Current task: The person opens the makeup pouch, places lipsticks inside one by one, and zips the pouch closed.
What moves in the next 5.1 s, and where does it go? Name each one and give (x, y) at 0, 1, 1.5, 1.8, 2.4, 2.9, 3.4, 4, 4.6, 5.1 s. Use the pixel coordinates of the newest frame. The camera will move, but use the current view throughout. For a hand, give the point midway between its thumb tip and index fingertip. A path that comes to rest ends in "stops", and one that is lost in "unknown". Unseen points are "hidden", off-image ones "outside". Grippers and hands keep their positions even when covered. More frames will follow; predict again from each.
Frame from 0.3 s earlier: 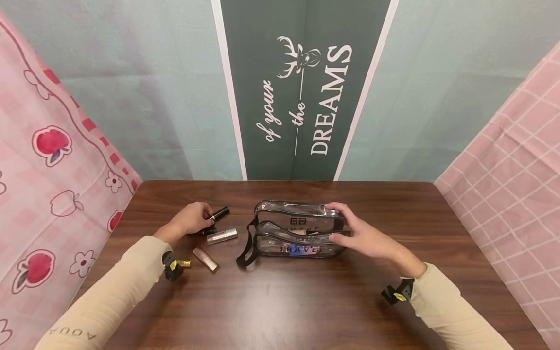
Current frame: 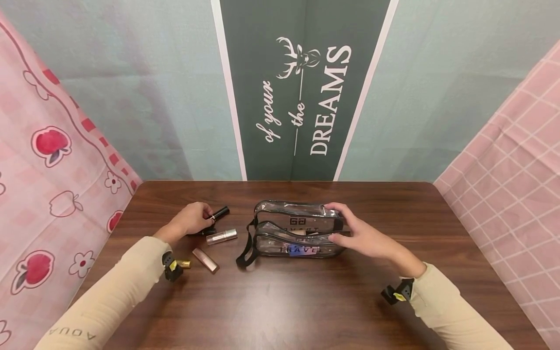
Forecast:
black lipstick with gold band: (219, 214) (213, 203) (210, 195) (211, 194) (211, 191) (217, 191) (224, 190) (247, 197) (271, 200) (285, 208)
left hand: (215, 221) (210, 210) (207, 201) (207, 199) (207, 194) (212, 193) (220, 192) (243, 199) (268, 201) (282, 208)

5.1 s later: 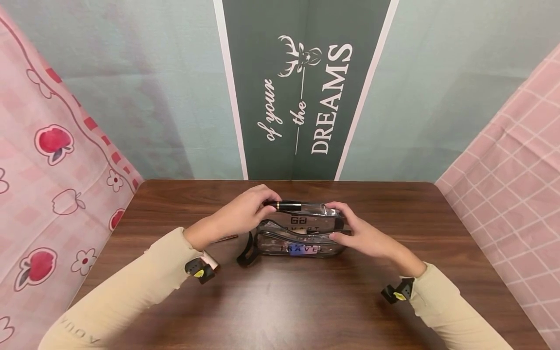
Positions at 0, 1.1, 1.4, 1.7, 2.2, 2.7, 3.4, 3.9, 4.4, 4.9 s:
black lipstick with gold band: (286, 206) (300, 210) hidden hidden hidden hidden hidden hidden hidden hidden
left hand: (284, 206) (297, 211) (298, 212) (298, 211) (288, 208) (260, 206) (224, 204) (203, 211) (187, 235) (170, 261)

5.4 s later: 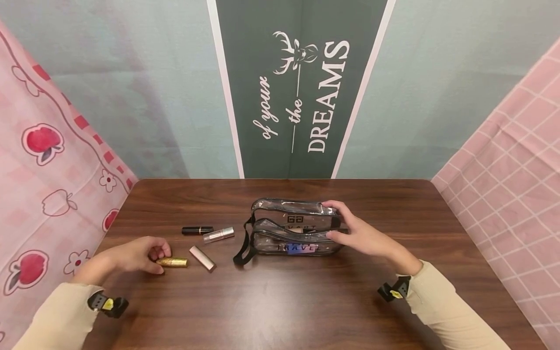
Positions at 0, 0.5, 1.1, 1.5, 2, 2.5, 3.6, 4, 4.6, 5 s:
gold lipstick: (172, 262) (173, 262) (173, 261) (173, 259) (169, 250) (172, 230) (220, 194) (250, 195) (282, 200) (292, 205)
left hand: (166, 269) (168, 269) (169, 268) (169, 266) (165, 257) (166, 236) (217, 201) (247, 202) (280, 204) (291, 209)

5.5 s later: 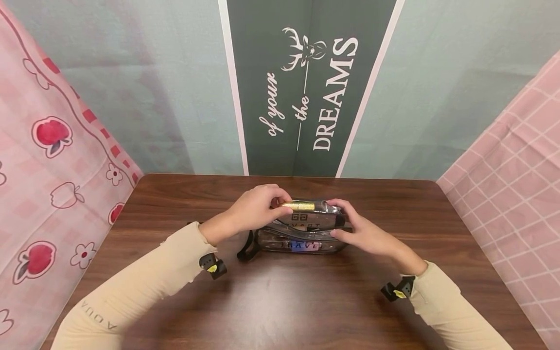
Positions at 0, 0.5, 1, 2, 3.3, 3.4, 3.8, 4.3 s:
gold lipstick: (298, 206) (296, 227) (296, 227) hidden hidden hidden hidden hidden
left hand: (297, 210) (299, 212) (299, 211) (281, 208) (203, 204) (201, 207) (189, 213) (189, 223)

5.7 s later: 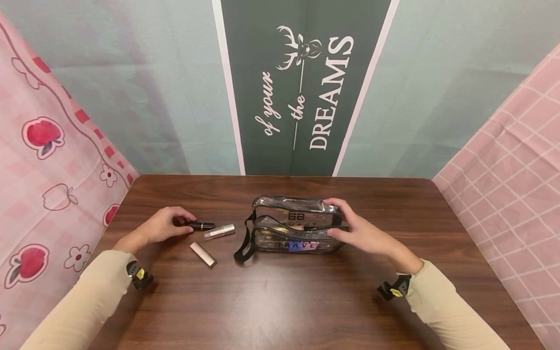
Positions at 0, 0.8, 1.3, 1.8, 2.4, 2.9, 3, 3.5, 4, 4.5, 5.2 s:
slim black lipstick with gold ring: (200, 226) (199, 223) (198, 220) (196, 218) (193, 214) (190, 208) (189, 206) (187, 199) (191, 198) (199, 196) (220, 192)
left hand: (196, 228) (195, 225) (194, 224) (192, 222) (189, 217) (184, 212) (184, 210) (181, 203) (185, 202) (192, 199) (214, 196)

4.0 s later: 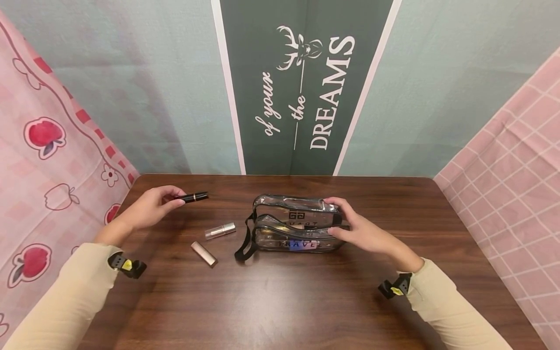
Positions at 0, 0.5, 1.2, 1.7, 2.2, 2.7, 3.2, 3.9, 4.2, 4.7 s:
slim black lipstick with gold ring: (193, 197) (200, 196) (221, 192) (236, 195) (257, 200) (280, 204) (297, 206) hidden hidden hidden
left hand: (186, 201) (193, 199) (215, 196) (230, 198) (252, 202) (275, 205) (293, 207) (301, 206) (299, 202) (294, 201)

